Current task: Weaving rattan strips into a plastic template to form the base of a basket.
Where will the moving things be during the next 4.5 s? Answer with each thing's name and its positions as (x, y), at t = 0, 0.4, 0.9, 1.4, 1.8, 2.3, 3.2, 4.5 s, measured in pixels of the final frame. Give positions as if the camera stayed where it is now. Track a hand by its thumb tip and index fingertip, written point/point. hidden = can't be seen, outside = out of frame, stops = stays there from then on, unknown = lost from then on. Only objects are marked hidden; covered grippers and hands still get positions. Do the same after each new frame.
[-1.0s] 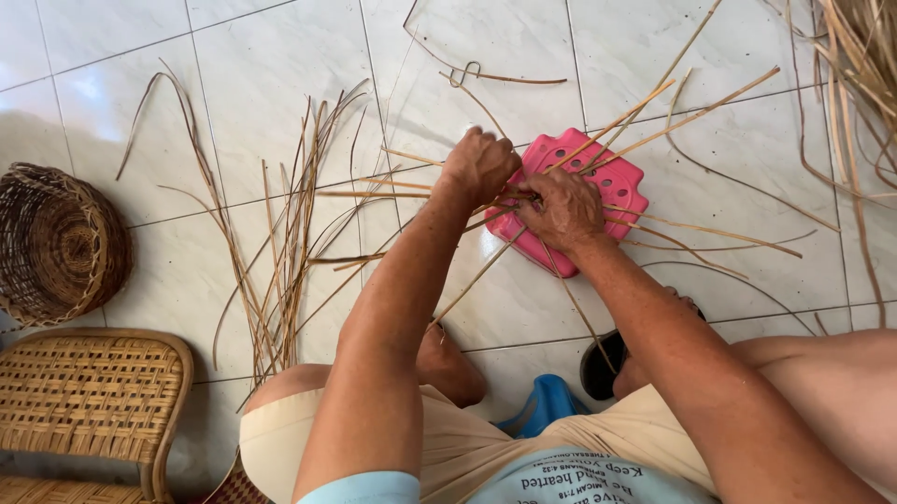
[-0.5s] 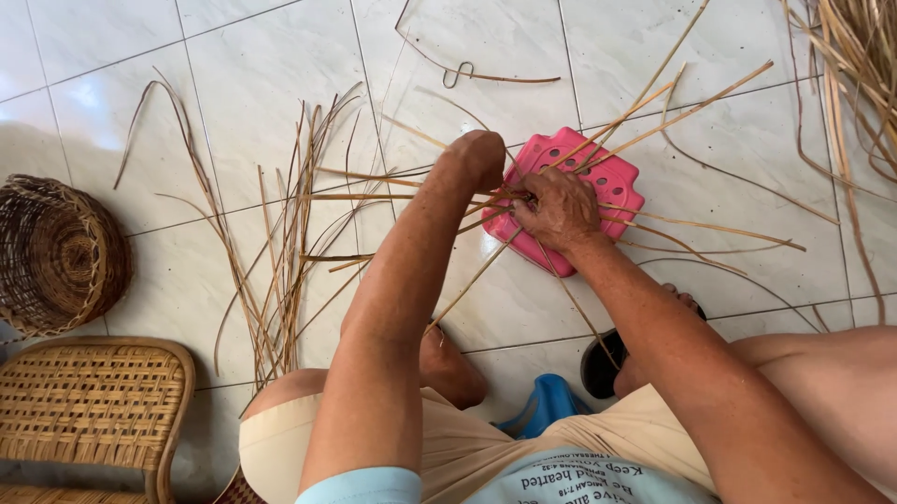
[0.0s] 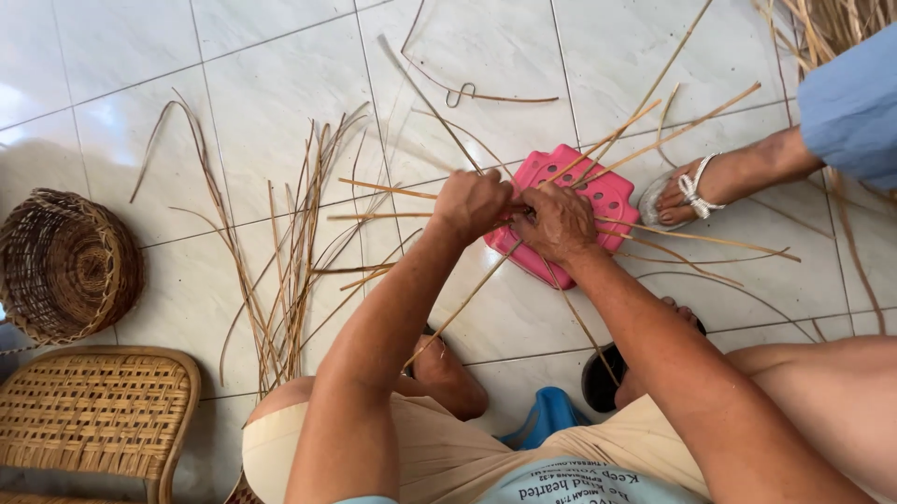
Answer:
woven rattan basket base with radiating spokes: (516, 209) (511, 205) (488, 218) (476, 232) stops
left hand: (506, 211)/(501, 198) (509, 222)/(501, 212) (480, 237)/(478, 209) (468, 252)/(466, 227) (475, 251)/(468, 230) (473, 248)/(471, 239) (476, 250)/(465, 225) (475, 246)/(468, 222)
right hand: (516, 218)/(523, 204) (513, 216)/(517, 205) (500, 231)/(496, 208) (488, 234)/(483, 223) (496, 240)/(483, 221) (497, 239)/(487, 224) (496, 239)/(479, 211) (490, 238)/(480, 222)

